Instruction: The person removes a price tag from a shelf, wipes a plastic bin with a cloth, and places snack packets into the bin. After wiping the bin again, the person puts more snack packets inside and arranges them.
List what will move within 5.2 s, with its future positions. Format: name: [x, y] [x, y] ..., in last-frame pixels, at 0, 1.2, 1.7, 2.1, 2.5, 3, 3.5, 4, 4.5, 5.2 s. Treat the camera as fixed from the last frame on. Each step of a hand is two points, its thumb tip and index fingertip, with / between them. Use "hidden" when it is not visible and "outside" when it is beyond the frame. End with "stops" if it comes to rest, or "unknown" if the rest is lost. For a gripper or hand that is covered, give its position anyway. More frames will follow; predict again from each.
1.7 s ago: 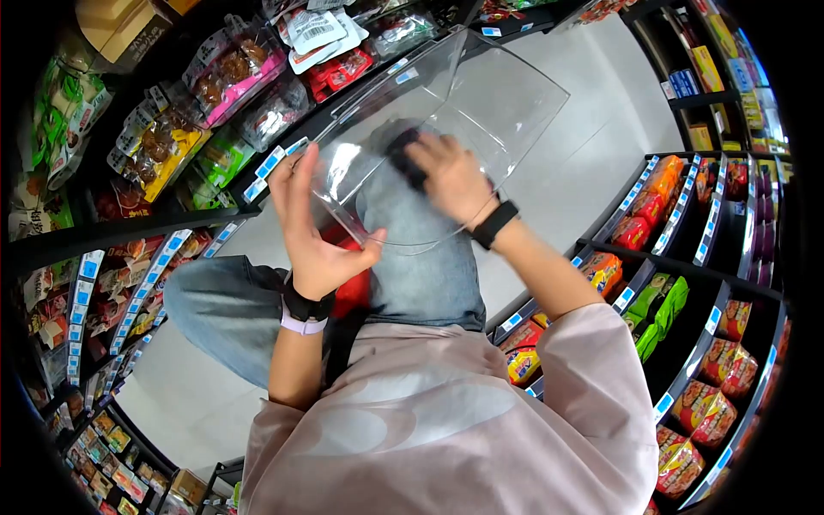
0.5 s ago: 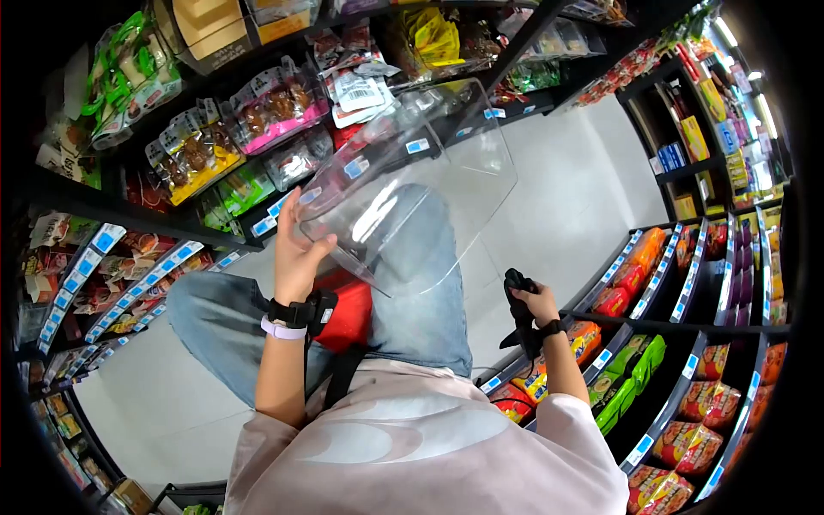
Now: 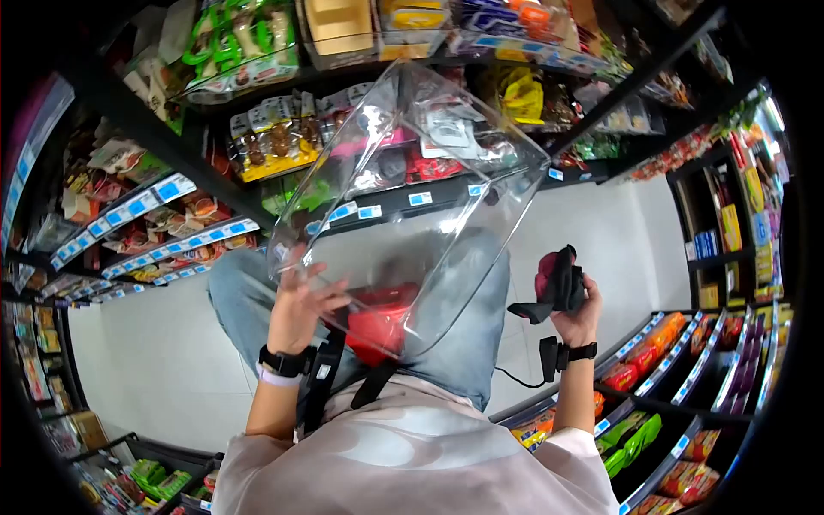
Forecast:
clear plastic bin: [406, 206] [318, 226] [287, 231] [304, 226] [321, 207] stops
dark cleaning cloth: [554, 286] [426, 217] [352, 107] [344, 109] stops
white and orange snack packet: hidden hidden hidden [427, 108] [441, 117] [443, 116] [367, 194] [334, 215] [333, 227] [328, 226]
left hand: [301, 286]/[305, 246] [271, 314]/[274, 284] [259, 324]/[267, 284] [268, 317]/[263, 283] [280, 305]/[273, 278] [282, 296]/[278, 277] [287, 295]/[278, 277] stops
right hand: [582, 270]/[566, 262] [450, 201]/[457, 179] [367, 118]/[374, 105] [432, 97]/[433, 86] [432, 95]/[449, 82] [470, 127]/[468, 121] [374, 280]/[362, 240] [333, 267]/[330, 247] [372, 222]/[358, 199] [454, 94]/[472, 94]

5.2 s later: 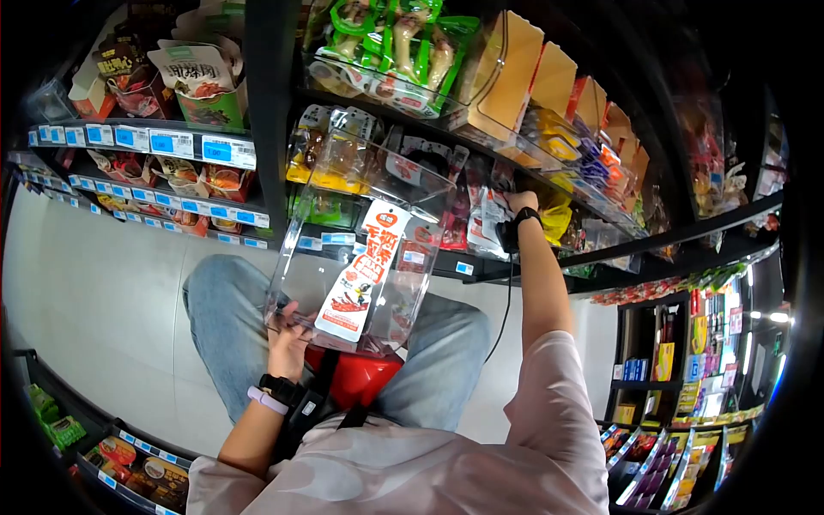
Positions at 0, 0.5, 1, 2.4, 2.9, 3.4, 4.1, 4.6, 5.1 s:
white and orange snack packet: [364, 270] [363, 272] [366, 271] [385, 264] [387, 267] [388, 268] [384, 277] [389, 267] [388, 270]
white and orange snack packet: hidden [523, 203] [511, 292] [364, 260] [359, 259] [359, 261] [357, 265] [366, 257] [366, 259]
white and orange snack packet: hidden hidden hidden [520, 203] [513, 195] [522, 224] [424, 307] [333, 254] [333, 252]
right hand: [503, 190]/[516, 195] [524, 206]/[521, 203] [482, 366]/[494, 324] [323, 338]/[337, 310] [517, 222]/[516, 215] [549, 256]/[548, 254] [467, 343]/[465, 329] [322, 335]/[316, 322] [314, 324]/[308, 295]

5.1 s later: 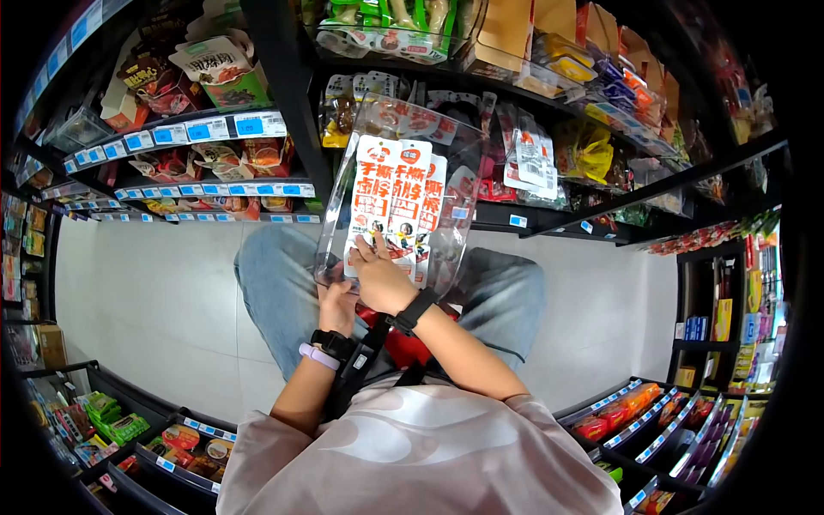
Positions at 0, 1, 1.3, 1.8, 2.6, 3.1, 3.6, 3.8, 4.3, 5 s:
white and orange snack packet: [407, 209] [408, 215] [408, 214] [411, 215] [410, 203] [411, 196] [415, 193] [415, 193] [422, 198] [417, 213]
white and orange snack packet: [372, 202] [374, 209] [374, 209] [375, 208] [389, 200] [393, 194] [400, 187] [402, 190] [409, 197] [399, 214]
white and orange snack packet: [532, 158] [528, 149] [547, 149] [555, 230] [363, 206] [367, 206] stops
right hand: [362, 277]/[354, 250] [514, 165]/[537, 156] [570, 162]/[572, 155] [565, 290]/[578, 281] [359, 251]/[366, 222] [373, 224]/[378, 211] [375, 212]/[376, 210] [378, 212]/[376, 209] [394, 210]/[399, 199] [411, 263]/[418, 235]

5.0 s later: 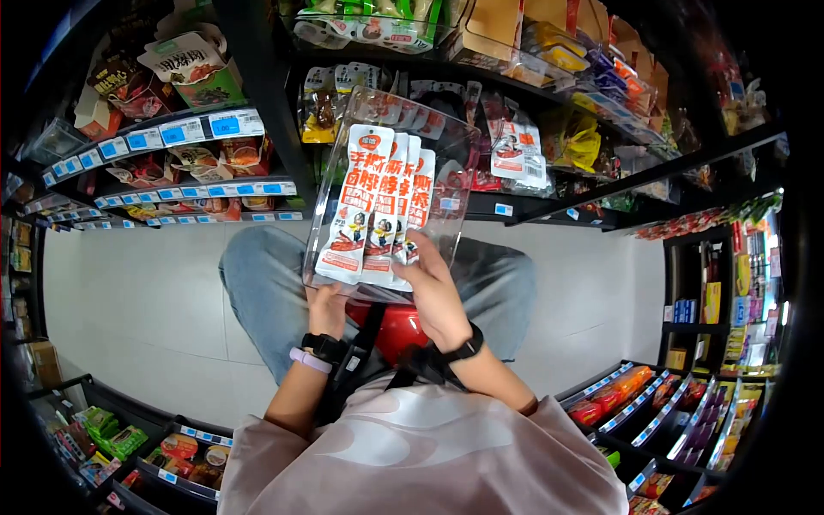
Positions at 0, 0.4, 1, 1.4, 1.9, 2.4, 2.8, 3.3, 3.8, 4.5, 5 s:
white and orange snack packet: [418, 210] [420, 206] [409, 200] [397, 191] [406, 162] [423, 160] [429, 184] [433, 199] [427, 210] stops
white and orange snack packet: [404, 210] [405, 206] [391, 201] [380, 197] [392, 165] [412, 158] [424, 165] [421, 204] [415, 212] stops
white and orange snack packet: [385, 210] [387, 205] [375, 203] [366, 199] [378, 166] [401, 164] [414, 158] [412, 199] [402, 213] stops
white and orange snack packet: [355, 203] [357, 204] [352, 202] [347, 200] [352, 198] [367, 203] [376, 208] [385, 202] [378, 208] stops
white and orange snack packet: [509, 145] [509, 145] [509, 145] [509, 145] [509, 145] [509, 145] [509, 145] [509, 145] [512, 146] [519, 136] [502, 239]
left hand: [334, 282]/[323, 256] [334, 284]/[313, 256] [332, 281]/[330, 260] [335, 282]/[334, 263] [334, 282]/[331, 263] [335, 283]/[322, 258] [336, 283]/[314, 255] [335, 283]/[320, 258] [334, 285]/[311, 256] stops
right hand: [400, 262]/[406, 232] [384, 232]/[394, 223] [376, 228]/[387, 206] [360, 223]/[401, 177] [344, 195]/[406, 166] [370, 197]/[414, 175] [379, 199]/[389, 172] [364, 218]/[373, 200] [517, 162]/[526, 149] [524, 142]/[527, 145] [507, 292]/[516, 287]

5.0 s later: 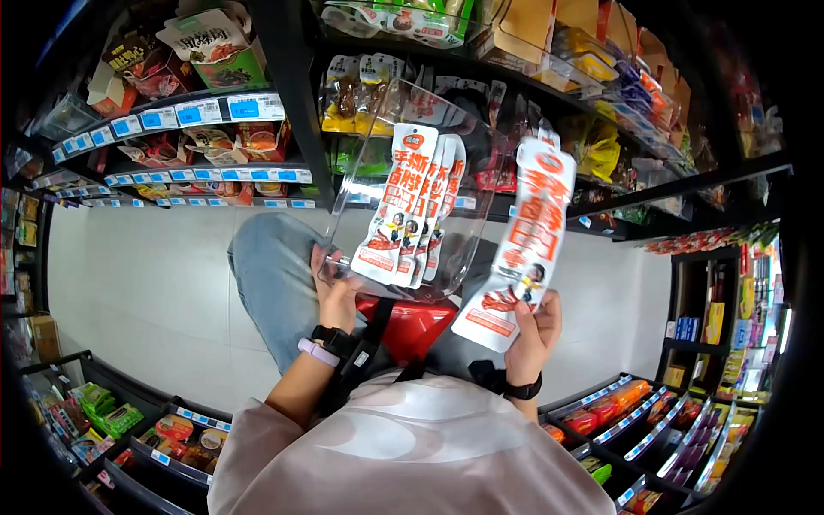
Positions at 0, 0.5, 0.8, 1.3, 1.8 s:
white and orange snack packet: [418, 209] [420, 197] [420, 191] [429, 191] [431, 200]
white and orange snack packet: [398, 203] [389, 167] hidden hidden hidden
white and orange snack packet: [521, 245] [393, 204] [379, 202] [382, 199] [394, 202]
right hand: [522, 298]/[532, 293] [385, 236]/[394, 232] [372, 240]/[382, 233] [367, 236]/[362, 207] [367, 238]/[370, 225]

